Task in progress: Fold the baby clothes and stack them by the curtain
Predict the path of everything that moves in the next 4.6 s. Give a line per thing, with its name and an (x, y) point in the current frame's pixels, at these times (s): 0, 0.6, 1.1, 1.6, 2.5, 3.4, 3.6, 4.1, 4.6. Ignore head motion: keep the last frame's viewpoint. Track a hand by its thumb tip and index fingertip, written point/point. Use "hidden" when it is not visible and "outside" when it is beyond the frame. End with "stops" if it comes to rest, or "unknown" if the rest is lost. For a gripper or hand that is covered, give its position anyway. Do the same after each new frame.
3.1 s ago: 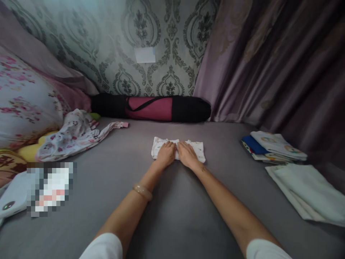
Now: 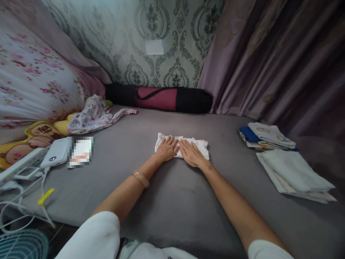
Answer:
left hand: (178, 147)/(177, 141) (175, 146)/(171, 138) (156, 141)/(155, 138) (155, 145)/(155, 140) (156, 146)/(156, 142) (154, 145)/(155, 142) (153, 145)/(154, 141) (146, 137)/(149, 141) (145, 137)/(148, 142)
right hand: (181, 150)/(179, 142) (193, 149)/(194, 141) (193, 147)/(194, 140) (185, 145)/(185, 137) (175, 148)/(174, 141) (160, 142)/(160, 134) (159, 146)/(159, 137) (151, 142)/(153, 134) (148, 145)/(150, 138)

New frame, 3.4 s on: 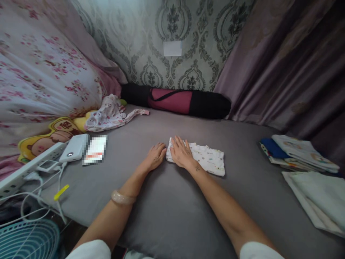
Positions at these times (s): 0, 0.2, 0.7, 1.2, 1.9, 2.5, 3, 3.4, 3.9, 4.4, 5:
white baby garment with small print: (195, 156) (195, 156) (195, 156) (195, 156) (195, 156) (197, 157) (197, 155) (197, 154) (183, 153) (177, 150) (178, 150)
left hand: (166, 150)/(167, 146) (165, 149)/(166, 146) (158, 141)/(161, 145) (157, 141)/(160, 147) (189, 149)/(190, 146) (196, 154)/(195, 149) (197, 154)/(196, 147) (197, 155)/(197, 147) (180, 142)/(184, 141) (169, 137)/(170, 144) (175, 145)/(175, 140)
right hand: (172, 148)/(173, 139) (170, 151)/(171, 142) (163, 147)/(165, 138) (160, 149)/(162, 142) (220, 152)/(221, 159) (213, 153)/(214, 156) (217, 157)/(219, 149) (213, 150)/(212, 146) (187, 142)/(185, 140) (169, 144)/(171, 144) (178, 148)/(181, 139)

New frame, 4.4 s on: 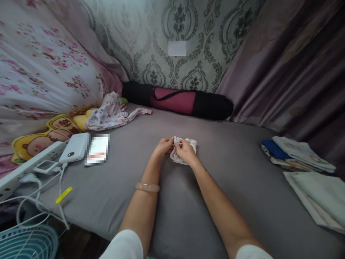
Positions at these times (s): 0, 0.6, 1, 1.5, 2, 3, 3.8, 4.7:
white baby garment with small print: (184, 151) (184, 151) (186, 152) (186, 152) (186, 152) (187, 153) (189, 152) (200, 138)
left hand: (175, 138)/(176, 144) (181, 145)/(181, 140) (182, 145)/(181, 138) (172, 138)/(173, 136) (169, 138)/(170, 138) (175, 142)/(173, 147) (183, 147)/(183, 148) (210, 148)/(210, 142)
right hand: (175, 145)/(176, 144) (184, 148)/(186, 140) (188, 152)/(187, 143) (185, 147)/(184, 138) (181, 149)/(182, 141) (198, 142)/(191, 133) (203, 143)/(197, 140) (214, 129)/(202, 129)

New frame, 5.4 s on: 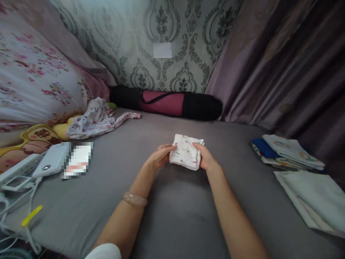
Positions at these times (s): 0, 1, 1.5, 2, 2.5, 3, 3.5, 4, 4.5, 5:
white baby garment with small print: (187, 152) (186, 154) (186, 154) (186, 154) (186, 154) (185, 155) (184, 155) (188, 155) (258, 173) outside
left hand: (178, 146)/(180, 147) (170, 145)/(170, 143) (168, 144)/(169, 142) (165, 144)/(168, 142) (169, 147)/(173, 149) (181, 151)/(175, 152) (182, 150)/(184, 147) (185, 155)/(187, 144) (186, 158)/(187, 154) (186, 161)/(186, 157)
right hand: (191, 145)/(186, 144) (178, 150)/(181, 142) (180, 142)/(184, 134) (172, 150)/(174, 142) (174, 147)/(175, 141) (196, 151)/(196, 149) (191, 153)/(195, 145) (195, 150)/(193, 150) (267, 173)/(260, 166) outside

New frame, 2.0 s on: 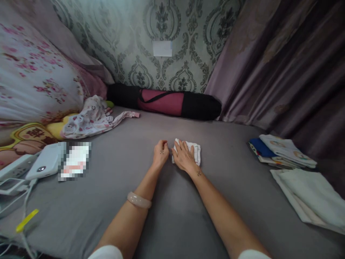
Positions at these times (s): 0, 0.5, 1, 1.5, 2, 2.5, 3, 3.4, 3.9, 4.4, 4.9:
white baby garment with small print: (187, 153) (187, 153) (186, 154) (184, 155) (186, 153) (246, 169) (343, 190) (316, 190) (311, 188) stops
left hand: (166, 144)/(169, 142) (170, 147)/(173, 149) (181, 151)/(175, 151) (183, 149)/(185, 147) (186, 154)/(188, 143) (187, 158)/(188, 154) (187, 161)/(187, 156) (188, 162)/(189, 158) stops
right hand: (173, 150)/(175, 142) (175, 147)/(175, 141) (197, 151)/(196, 149) (192, 153)/(196, 145) (196, 149)/(194, 150) (265, 171)/(259, 164) outside (334, 193)/(331, 190) (341, 188)/outside (311, 192)/(326, 177) (299, 183)/(318, 174)

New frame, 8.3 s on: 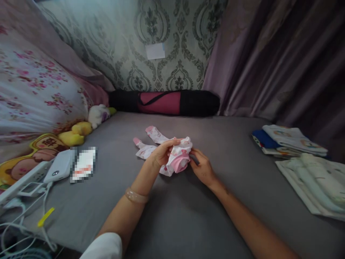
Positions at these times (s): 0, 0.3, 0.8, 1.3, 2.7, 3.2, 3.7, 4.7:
pink-trimmed baby shirt with hearts: (171, 155) (178, 156) (194, 150) (187, 154) (181, 159) (200, 137) (195, 117) (193, 125)
left hand: (180, 143)/(183, 141) (179, 137)/(181, 138) (193, 162)/(186, 163) (158, 131)/(159, 128) (160, 138)/(160, 139) (150, 100)/(153, 103) (137, 66)/(141, 61) (157, 84)/(154, 86)
right hand: (190, 157)/(186, 152) (203, 146)/(203, 146) (229, 132)/(232, 134) (219, 153)/(214, 151) (210, 142)/(208, 142) (244, 92)/(239, 94) (258, 62)/(252, 61) (240, 93)/(235, 99)

